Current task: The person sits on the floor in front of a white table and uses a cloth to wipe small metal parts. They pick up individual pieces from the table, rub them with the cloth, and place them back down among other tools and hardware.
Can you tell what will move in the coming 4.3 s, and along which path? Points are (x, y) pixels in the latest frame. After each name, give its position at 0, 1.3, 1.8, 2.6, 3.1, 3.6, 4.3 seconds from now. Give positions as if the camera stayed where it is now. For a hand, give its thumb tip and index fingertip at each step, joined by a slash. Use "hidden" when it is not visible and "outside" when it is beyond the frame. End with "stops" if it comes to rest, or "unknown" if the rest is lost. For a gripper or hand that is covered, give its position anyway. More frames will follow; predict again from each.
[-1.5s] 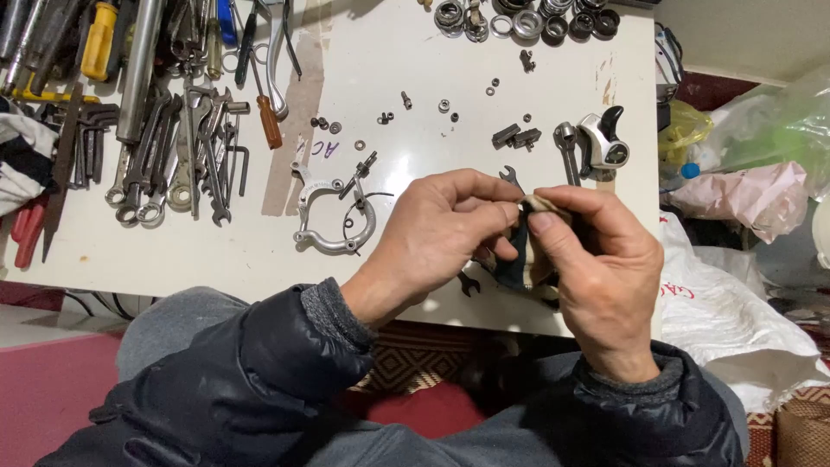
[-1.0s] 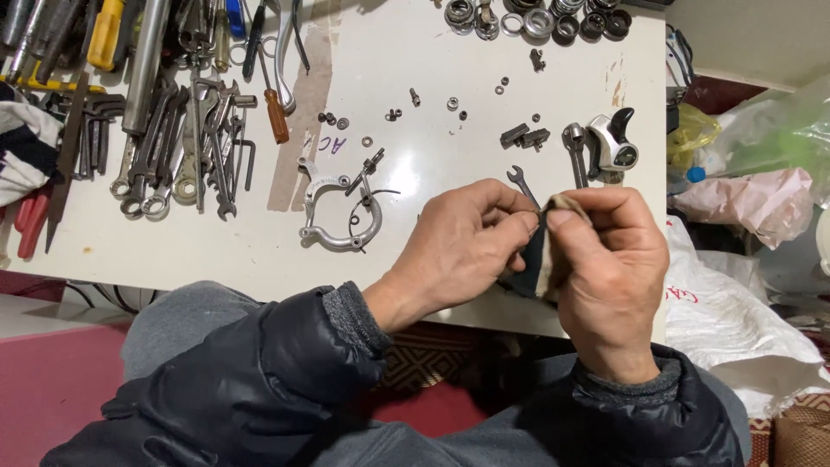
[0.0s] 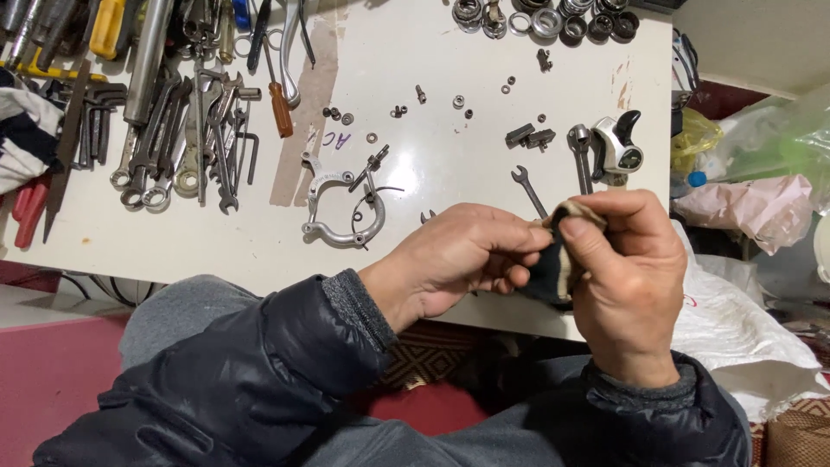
left hand: (547, 239)/(535, 256) (550, 230)/(553, 243) (550, 233)/(552, 248) (545, 227)/(544, 232) (548, 224)/(545, 236) (549, 221)/(550, 235) (550, 232)/(549, 248)
right hand: (567, 222)/(583, 204) (587, 221)/(597, 202) (591, 216)/(603, 197) (561, 231)/(575, 215) (576, 228)/(588, 212) (588, 217)/(583, 199) (570, 223)/(568, 210)

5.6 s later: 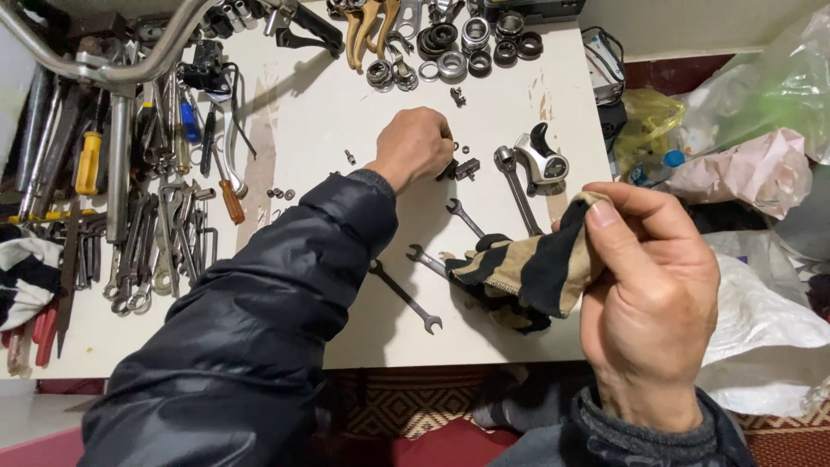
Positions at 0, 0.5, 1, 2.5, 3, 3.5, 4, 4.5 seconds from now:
black and beige striped cloth: (529, 270) (536, 262) (532, 264) (457, 287) (426, 303) (422, 306) (420, 313) (433, 317)
small dark metal nut: (431, 125) (431, 125) (431, 125) (432, 253) hidden hidden hidden hidden
left hand: (434, 142)/(446, 152) (438, 142)/(442, 151) (397, 118)/(413, 115) (424, 245)/(439, 245) (405, 250)/(420, 250) (405, 256)/(411, 251) (392, 276)/(402, 273) (401, 270)/(408, 267)
right hand: (602, 208)/(598, 191) (591, 208)/(588, 191) (589, 211)/(590, 192) (471, 244)/(466, 230) (424, 267)/(420, 250) (417, 264)/(423, 233) (426, 260)/(425, 262) (427, 269)/(436, 255)

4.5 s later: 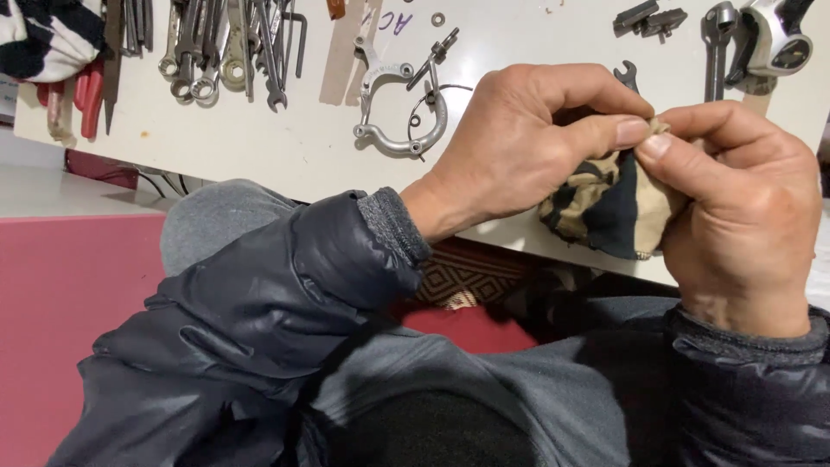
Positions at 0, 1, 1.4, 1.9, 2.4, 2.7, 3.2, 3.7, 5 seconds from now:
black and beige striped cloth: (617, 202) (613, 193) (616, 192) (613, 204) (600, 206) (627, 184) (619, 192) (611, 193) (600, 191)
left hand: (642, 127)/(651, 125) (636, 117)/(630, 131) (655, 128)/(644, 136) (643, 129)/(630, 149) (633, 134)/(589, 168) (646, 111)/(631, 141) (648, 123)/(633, 148) (645, 117)/(628, 143) (622, 130)/(615, 148)
right hand: (645, 138)/(659, 122) (653, 123)/(651, 103) (662, 111)/(673, 98) (642, 138)/(666, 125) (621, 137)/(633, 137) (683, 118)/(683, 99) (674, 116)/(672, 114) (651, 116)/(662, 108) (641, 124)/(638, 116)

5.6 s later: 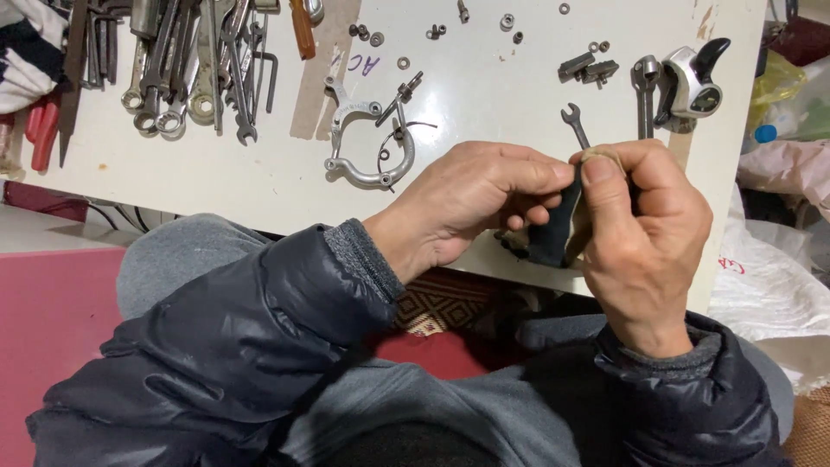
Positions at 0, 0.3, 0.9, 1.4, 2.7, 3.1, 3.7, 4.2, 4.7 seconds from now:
black and beige striped cloth: (560, 223) (577, 211) (553, 215) (550, 218) (556, 219) stops
left hand: (568, 176)/(570, 186) (563, 159)/(572, 166) (564, 158)/(570, 161) (562, 164)/(560, 177) (564, 160)/(560, 174) (566, 170)/(561, 181) (567, 159)/(566, 172) (563, 165)/(564, 174) (562, 158)/(572, 162)
right hand: (596, 157)/(584, 175) (625, 141)/(629, 118) (579, 168)/(589, 141) (582, 166)/(588, 164) (585, 167)/(591, 146) (594, 166)/(590, 154) (595, 166)/(599, 153) (582, 167)/(582, 158) (577, 171)/(588, 149)

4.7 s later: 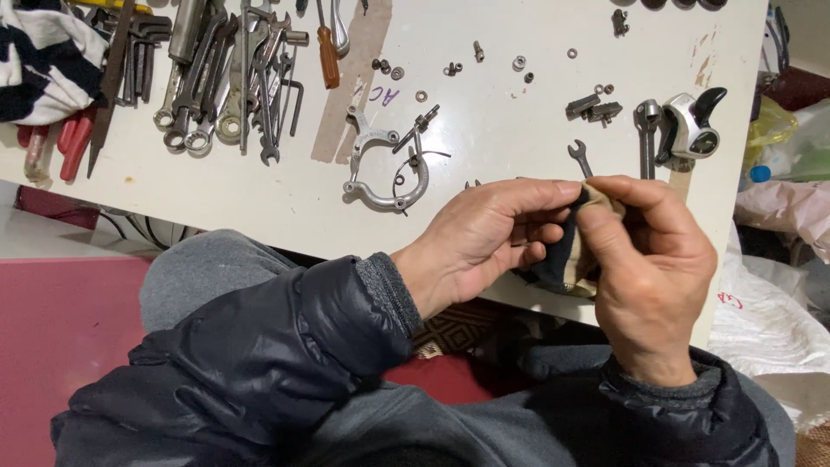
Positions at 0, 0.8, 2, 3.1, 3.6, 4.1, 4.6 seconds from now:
black and beige striped cloth: (565, 253) (562, 258) (561, 250) (578, 242) (567, 245) (561, 251) (567, 242)
left hand: (574, 193)/(583, 196) (571, 203)/(566, 212) (562, 201)/(561, 202) (568, 202)/(565, 211) (562, 204)/(560, 212) (567, 209)/(556, 220) (566, 200)/(553, 214)
right hand: (588, 205)/(597, 185) (585, 204)/(585, 196) (584, 204)/(589, 189) (623, 193)/(615, 182) (597, 196)/(587, 194) (580, 207)/(576, 201) (594, 204)/(592, 189)

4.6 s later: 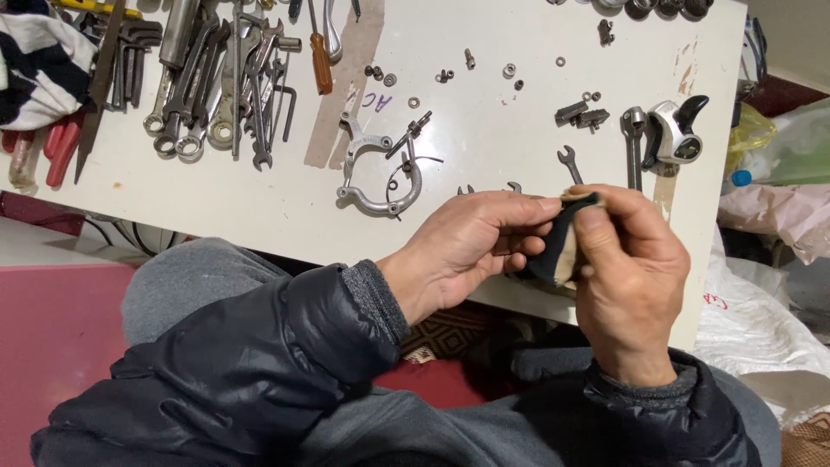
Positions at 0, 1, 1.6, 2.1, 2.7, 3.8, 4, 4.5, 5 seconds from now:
black and beige striped cloth: (560, 245) (559, 247) (551, 259) (556, 246) (542, 252) (550, 270) (538, 271) (538, 279) (525, 273)
left hand: (558, 204)/(547, 218) (558, 204)/(553, 216) (562, 215)/(554, 230) (552, 201)/(548, 205) (549, 199)/(551, 197) (552, 220)/(564, 217) (545, 222)/(546, 226) (545, 222)/(547, 226) (541, 220)/(530, 241)
right hand: (586, 208)/(584, 193) (583, 207)/(582, 190) (575, 216)/(564, 218) (594, 208)/(586, 198) (565, 213)/(564, 188) (572, 228)/(561, 222) (560, 234)/(559, 226) (559, 233)/(559, 229) (552, 227)/(552, 222)

